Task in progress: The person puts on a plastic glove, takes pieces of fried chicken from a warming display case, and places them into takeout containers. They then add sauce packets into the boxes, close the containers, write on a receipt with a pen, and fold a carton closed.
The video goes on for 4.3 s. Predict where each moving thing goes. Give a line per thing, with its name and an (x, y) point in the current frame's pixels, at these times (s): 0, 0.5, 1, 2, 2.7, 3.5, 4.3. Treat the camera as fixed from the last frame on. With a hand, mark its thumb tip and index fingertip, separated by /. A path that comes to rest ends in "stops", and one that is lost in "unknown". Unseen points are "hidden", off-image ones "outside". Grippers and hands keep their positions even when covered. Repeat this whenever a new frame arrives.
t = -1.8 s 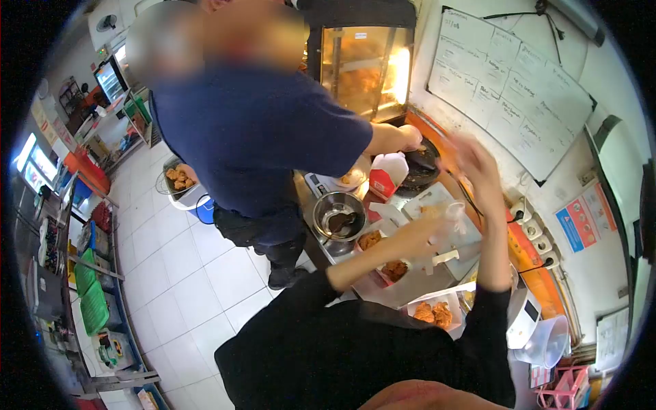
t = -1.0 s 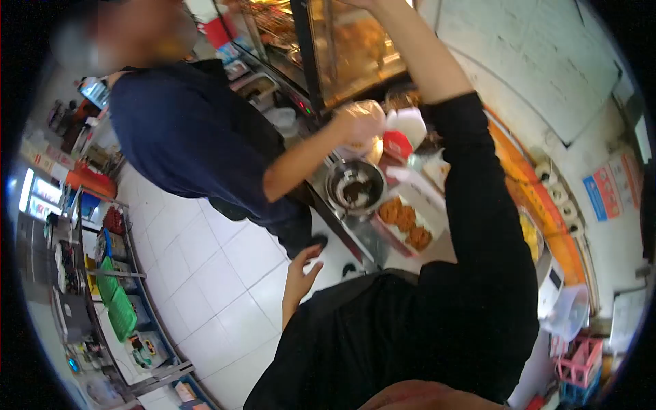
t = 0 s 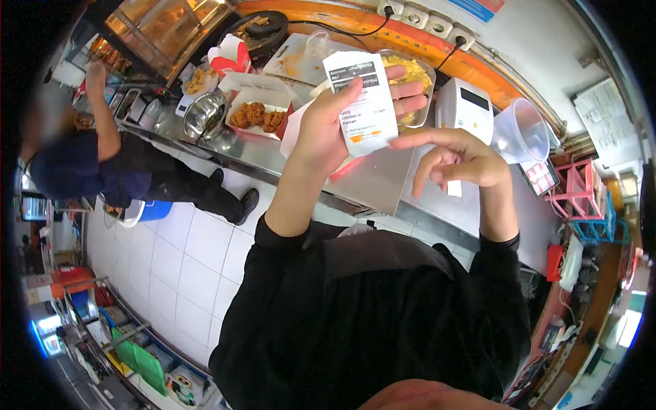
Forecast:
takeout box with three chicken pieces: (258, 113) (258, 113) (261, 114) (392, 204) (510, 205) stops
takeout box with two chicken pieces: (343, 164) (343, 153) (377, 170) (515, 238) (534, 224) stops
printed order receipt: (361, 102) (317, 86) (256, 144) (369, 244) (495, 232) (568, 248) (570, 248)
left hand: (357, 74)/(399, 68) (308, 62)/(341, 55) (256, 129)/(255, 134) (373, 229)/(374, 225) (503, 229)/(498, 230) (569, 254)/(565, 243) (571, 255)/(567, 243)
right hand: (439, 175)/(399, 144) (373, 128)/(375, 135) (402, 181)/(405, 170) (518, 258)/(523, 246) (546, 265)/(546, 262) (592, 263)/(591, 262) (592, 260)/(592, 258)

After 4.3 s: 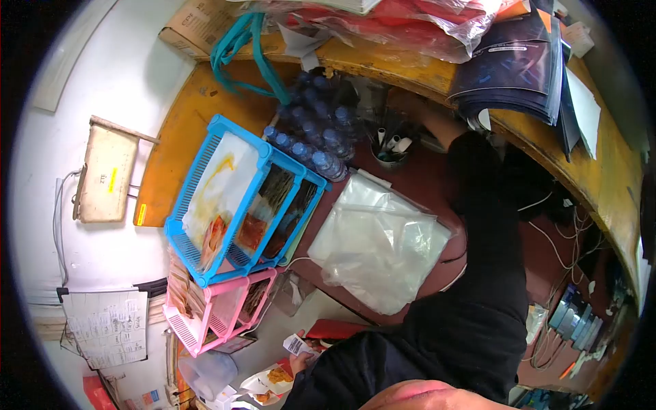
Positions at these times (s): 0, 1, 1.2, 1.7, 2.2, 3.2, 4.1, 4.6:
printed order receipt: (297, 345) (302, 331) (322, 329) (284, 385) (297, 381) (299, 396) (273, 390) (276, 391)
bunch of sauce packets: hidden (385, 237) (299, 363) (273, 391) (291, 402) (289, 409) (256, 407) (256, 407)
left hand: (305, 354)/(296, 332) (297, 349)/(286, 334) (289, 376)/(291, 367) (266, 402)/(268, 400) (271, 409)/(271, 403) outside outside/(259, 408) (263, 406)/(260, 405)
right hand: (394, 103)/(391, 101) (382, 238)/(382, 220) (296, 362)/(290, 357) (268, 393)/(267, 390) (281, 407)/(281, 402) outside/(278, 407) (247, 404)/(244, 401) (252, 405)/(243, 398)

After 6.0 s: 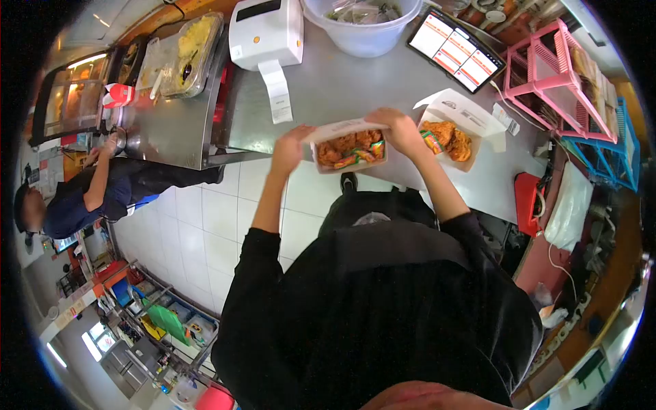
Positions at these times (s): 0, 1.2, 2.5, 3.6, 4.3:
left hand: (299, 143)/(312, 128) (313, 155)/(314, 141) (331, 171)/(332, 128) (350, 169)/(345, 146) (357, 166)/(359, 150)
right hand: (384, 129)/(368, 115) (372, 160)/(371, 127) (362, 174)/(344, 140) (540, 221)/(537, 223) (407, 173)/(412, 159)

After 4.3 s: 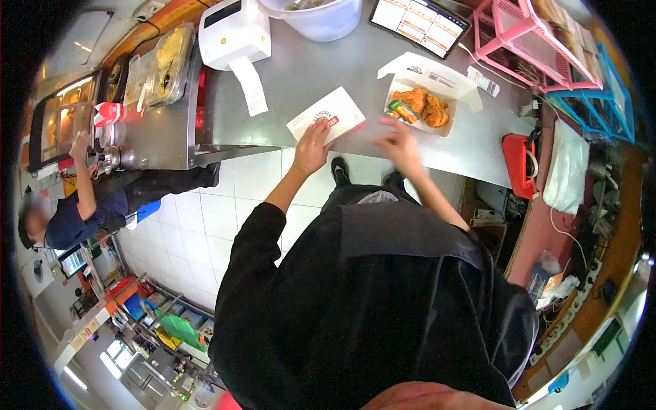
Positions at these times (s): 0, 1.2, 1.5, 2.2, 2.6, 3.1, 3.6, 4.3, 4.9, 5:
takeout box with three chicken pieces: (327, 117) (301, 86) (301, 86) (301, 86) (301, 86) (320, 86) (374, 75) hidden hidden hidden
takeout box with two chicken pieces: (422, 104) (424, 102) (420, 108) (417, 112) (417, 113) (287, 84) (338, 67) (397, 57) (450, 102) (479, 106)
printed order receipt: (483, 81) (483, 81) (483, 81) (483, 81) (483, 81) (483, 81) (473, 81) (411, 92) (449, 134) (472, 136)
left hand: (331, 143)/(329, 126) (398, 76)/(405, 58) (393, 100)/(401, 92) (384, 104)/(389, 96) (391, 101)/(383, 93) (261, 89)/(270, 87) (316, 65)/(320, 65) (370, 48)/(372, 51) (433, 92)/(418, 81) (465, 91)/(453, 78)
right hand: (377, 140)/(381, 127) (465, 100)/(470, 90) (448, 124)/(453, 109) (452, 118)/(453, 110) (444, 113)/(443, 113) (337, 59)/(340, 58) (482, 80)/(492, 84) (410, 79)/(449, 59) (481, 109)/(470, 104) (505, 116)/(495, 110)

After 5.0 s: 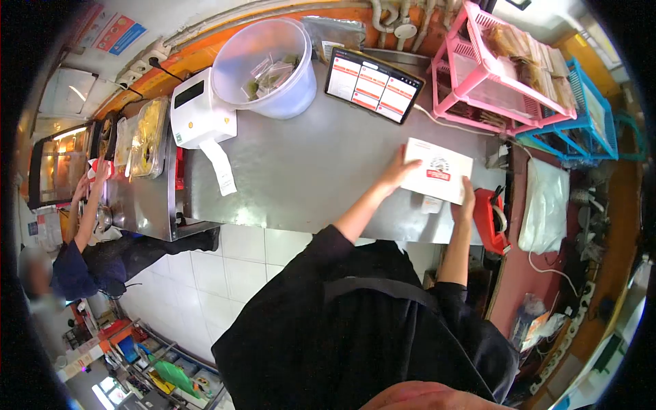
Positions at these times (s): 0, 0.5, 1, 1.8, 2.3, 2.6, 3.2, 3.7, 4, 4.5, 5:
takeout box with two chicken pieces: (437, 171) (459, 143) stops
printed order receipt: (432, 204) (452, 177) stops
small red food carton: (99, 169) (99, 169) (99, 169) (216, 194) (395, 172) (402, 167) stops
printed order receipt: hidden hidden hidden (154, 217) (154, 217) (308, 145) (435, 220) (472, 237) (477, 234) (450, 227) (450, 221)
black pen: hidden hidden hidden hidden hidden hidden hidden hidden (501, 203) (511, 210) (519, 271)
left hand: (419, 160)/(410, 145) (372, 182)/(373, 172) (229, 287)/(224, 282) (207, 213)/(209, 200) (250, 166)/(237, 156) (295, 158)/(291, 142) (434, 271)/(427, 226) (472, 279)/(481, 234) (469, 279)/(486, 243) (454, 253)/(457, 232) (452, 255)/(457, 223)
right hand: (466, 178)/(456, 171) (376, 131)/(381, 109) (186, 213)/(165, 194) (213, 218)/(217, 177) (401, 196)/(424, 177) (376, 251)/(394, 234) (441, 233)/(436, 223) (491, 208)/(504, 199) (495, 204)/(500, 197) (515, 207)/(521, 204) (525, 273)/(503, 263)

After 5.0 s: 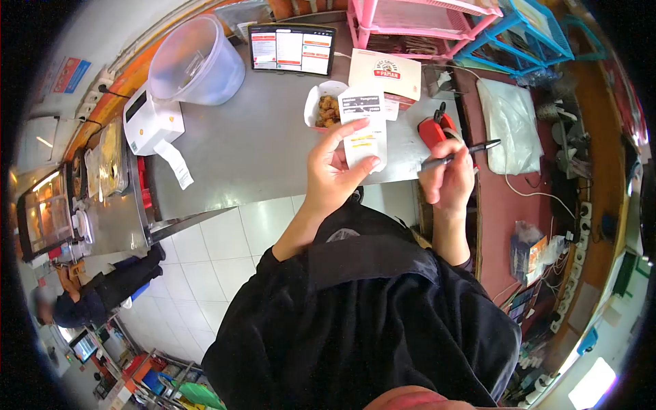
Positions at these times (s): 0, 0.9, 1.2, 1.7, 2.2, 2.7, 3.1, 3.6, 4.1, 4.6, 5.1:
small red food carton: (325, 108) (325, 108) (325, 108) (325, 108) (325, 108) (331, 109) (331, 139) (329, 145) (326, 147) (328, 150) (331, 147)
printed order receipt: (364, 127) (354, 128) (359, 128) (368, 124) (258, 106) (274, 105) stops
black pen: (461, 154) (422, 185) (416, 187) (428, 177) (451, 126) hidden hidden hidden hidden hidden hidden
left hand: (375, 160)/(366, 123) (366, 159)/(355, 119) (369, 161)/(361, 121) (378, 154)/(370, 114) (262, 115)/(259, 106) (305, 80)/(320, 81) (303, 132)/(308, 128) (326, 150)/(314, 133) (344, 165)/(324, 130) (323, 144)/(319, 142) (327, 143)/(324, 141)
right hand: (471, 155)/(435, 149) (389, 163)/(392, 154) (380, 164)/(383, 154) (398, 153)/(400, 147) (456, 124)/(457, 122) (431, 108)/(444, 96) (354, 132)/(358, 126) (332, 136)/(328, 125) (323, 143)/(329, 118) (334, 141)/(339, 140) (335, 139)/(337, 140)

